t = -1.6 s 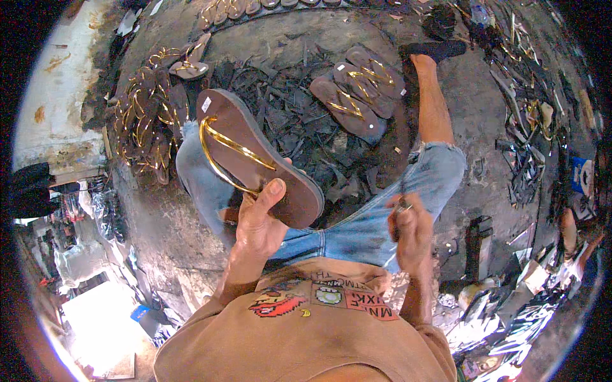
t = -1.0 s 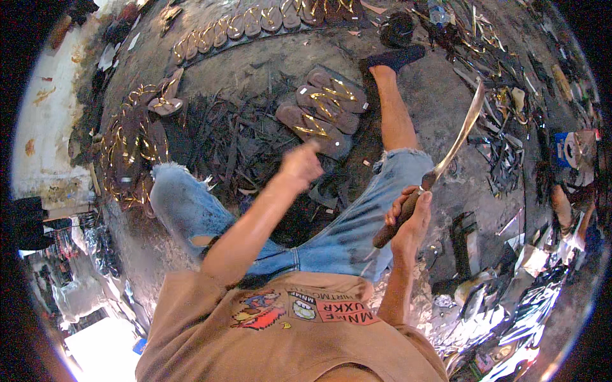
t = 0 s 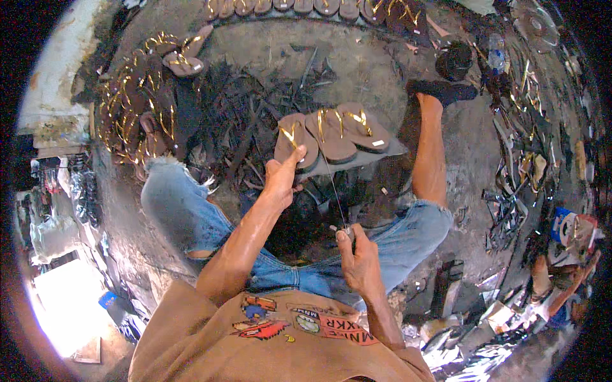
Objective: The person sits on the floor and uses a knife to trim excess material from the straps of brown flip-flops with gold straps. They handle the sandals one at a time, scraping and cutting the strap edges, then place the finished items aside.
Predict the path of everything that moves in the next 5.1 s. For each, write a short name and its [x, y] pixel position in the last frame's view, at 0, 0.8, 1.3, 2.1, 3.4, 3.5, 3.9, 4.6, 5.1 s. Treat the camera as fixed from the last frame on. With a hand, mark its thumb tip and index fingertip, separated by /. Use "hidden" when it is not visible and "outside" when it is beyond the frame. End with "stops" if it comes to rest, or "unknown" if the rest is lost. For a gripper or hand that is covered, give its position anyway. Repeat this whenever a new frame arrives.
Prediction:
long knife with wooden handle: [340, 210] hidden hidden [305, 232] [377, 262] [345, 229] [326, 239] [235, 140] [325, 151]
brown flip-flop with gold straps: [295, 143] [298, 145] [294, 174] [246, 259] [251, 150] [261, 163] [256, 193] [239, 213] [254, 246]
brown flip-flop with gold straps: [330, 134] [333, 137] [352, 169] stops
brown flip-flop with gold straps: [363, 128] [364, 127] [375, 159] stops
left hand: [306, 149]/[301, 153] [306, 152]/[303, 157] [291, 189]/[288, 181] [222, 200]/[244, 186] [272, 186]/[286, 168] [278, 191]/[291, 176] [288, 245]/[292, 218] [273, 289]/[264, 249] [223, 204]/[233, 185]
right hand: [341, 234]/[346, 235] [338, 169]/[342, 175] [309, 139]/[305, 150] [331, 283]/[332, 272] [379, 277]/[371, 255] [352, 290]/[352, 271] [347, 287]/[356, 276] [281, 185]/[290, 175] [296, 233]/[300, 210]

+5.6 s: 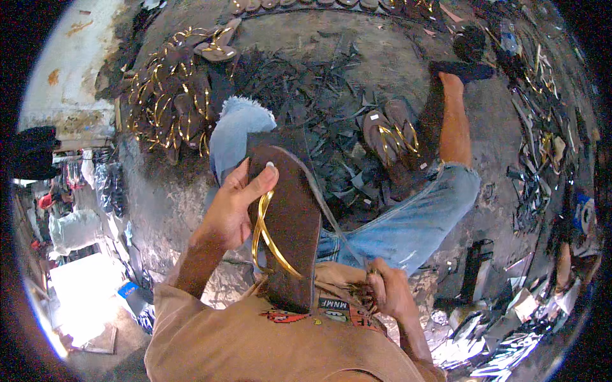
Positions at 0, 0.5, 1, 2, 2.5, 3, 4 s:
long knife with wooden handle: [339, 232] [270, 144] [394, 100] [320, 176] [332, 205] [471, 161] [392, 151]
brown flip-flop with gold straps: [285, 224] [290, 231] [282, 110] [274, 180] [276, 182] [164, 89] [191, 66]
brown flip-flop with gold straps: [383, 141] [383, 141] [383, 141] [383, 141] [383, 141] [383, 141] [346, 110]
brown flip-flop with gold straps: [404, 132] [404, 132] [404, 132] [404, 132] [404, 132] [404, 132] [378, 105]
left hand: [271, 168]/[279, 160] [294, 175]/[295, 164] [327, 122]/[329, 112] [298, 213]/[297, 200] [297, 210]/[298, 187] [222, 126]/[243, 101] [356, 108]/[354, 116]
right hand: [368, 272]/[371, 268] [324, 161]/[328, 153] [397, 151]/[382, 152] [370, 221]/[372, 213] [369, 244]/[370, 226] [452, 179]/[432, 182] [401, 191]/[401, 197]

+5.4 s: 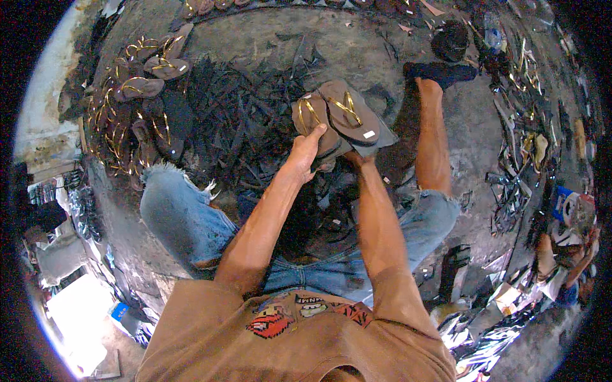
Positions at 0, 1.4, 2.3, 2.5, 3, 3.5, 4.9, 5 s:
long knife with wooden handle: hidden [306, 264] [308, 179] [410, 192] [419, 223] [355, 293] [287, 250] [258, 214]
brown flip-flop with gold straps: [314, 124] [220, 363] [247, 354] [274, 333] [251, 322] [291, 367] [227, 280] [227, 274]
brown flip-flop with gold straps: [350, 113] [353, 142] stops
left hand: [320, 123]/[327, 133] [221, 254]/[230, 235] [259, 245]/[252, 220] [231, 215]/[221, 189] [280, 233]/[274, 203] [267, 248]/[274, 226] [253, 269]/[248, 244] [251, 269]/[244, 244]
right hand: [333, 134]/[338, 128] [337, 305]/[341, 295] [284, 248]/[289, 234] [347, 238]/[345, 225] [398, 248]/[393, 233] [351, 308]/[351, 293] [318, 290]/[324, 282] [293, 254]/[301, 249]

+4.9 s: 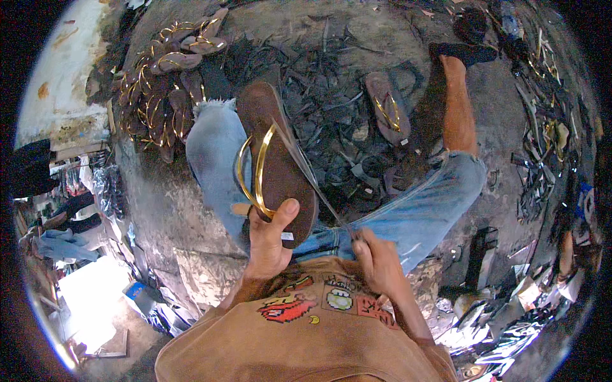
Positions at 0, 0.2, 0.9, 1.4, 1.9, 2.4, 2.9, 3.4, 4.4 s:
long knife with wooden handle: [323, 199] [298, 158] [334, 195] [301, 147] [339, 167] [372, 185] [312, 164] [524, 193] [467, 113]
brown flip-flop with gold straps: [275, 164] [274, 165] [284, 223] [281, 215] [265, 176] [289, 118] [288, 146] [106, 69] hidden
brown flip-flop with gold straps: [387, 109] [387, 109] [387, 109] [387, 109] [387, 109] [387, 109] [387, 109] [387, 109] [375, 169]
left hand: [291, 204]/[286, 183] [288, 205]/[282, 184] [258, 144]/[281, 139] [283, 160]/[289, 150] [281, 168]/[301, 144] [308, 122]/[316, 105] [309, 188]/[302, 156] [194, 39]/[243, 16] [390, 193]/[386, 189]
right hand: [352, 242]/[358, 238] [331, 199]/[338, 198] [369, 245]/[369, 233] [351, 184]/[364, 179] [369, 131]/[362, 90] [389, 224]/[392, 217] [373, 205]/[375, 196] [512, 204]/[491, 194] [415, 162]/[422, 145]

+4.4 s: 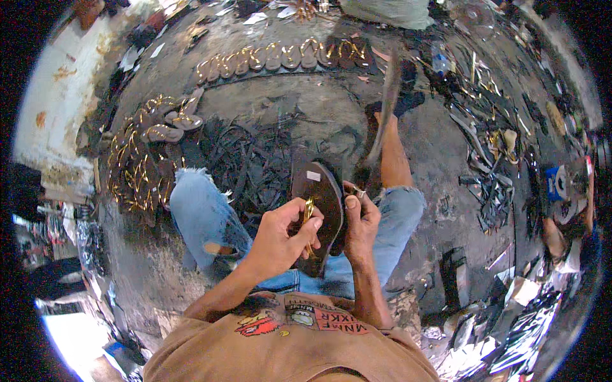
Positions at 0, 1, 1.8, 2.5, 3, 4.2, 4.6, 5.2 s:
long knife with wooden handle: [375, 153] [293, 254] [313, 146] [305, 222] [283, 233] [267, 88] [300, 128] [284, 224]
brown flip-flop with gold straps: [317, 215] [247, 262] [229, 181] [257, 203] [241, 207] [252, 226] [253, 234] [240, 255]
left hand: [320, 222]/[319, 221] [238, 225]/[241, 216] [266, 222]/[267, 200] [272, 221]/[266, 206] [247, 221]/[252, 214] [262, 248]/[259, 234] [236, 192]/[248, 189] [239, 208]/[247, 207]
right hand: [340, 200]/[346, 187] [323, 281]/[327, 279] [320, 191]/[319, 167] [332, 260]/[334, 255] [316, 278]/[319, 262] [278, 119]/[288, 123] [294, 196]/[293, 185] [314, 249]/[320, 243]

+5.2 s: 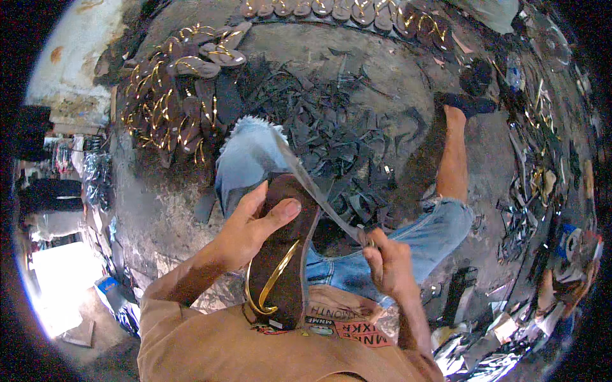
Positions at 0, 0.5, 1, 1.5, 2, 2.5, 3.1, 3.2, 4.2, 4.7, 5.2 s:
long knife with wooden handle: [333, 212] [292, 165] [453, 181] [374, 237] [356, 227] [340, 229] [345, 262] [334, 253] [392, 114] [484, 93] [473, 55]
brown flip-flop with gold straps: [281, 250] [288, 247] [344, 47] [332, 166] [309, 193] [308, 198] [304, 209] [297, 207] [171, 104] hidden hidden
left hand: [297, 202]/[302, 195] [312, 201]/[312, 191] [373, 208]/[372, 163] [348, 175]/[358, 163] [327, 219]/[335, 195] [320, 229]/[326, 202] [314, 238]/[323, 220] [311, 239]/[317, 223] [198, 147]/[199, 125] [256, 166]/[246, 157] [259, 177]/[243, 162]
right hand: [361, 251]/[367, 243] [342, 185]/[338, 186] [434, 202]/[418, 199] [377, 292]/[377, 284] [386, 273]/[396, 261] [367, 271]/[383, 259] [372, 299]/[376, 290] [365, 293]/[371, 284] [382, 145]/[389, 146] [467, 97]/[465, 101] [460, 54]/[464, 59]

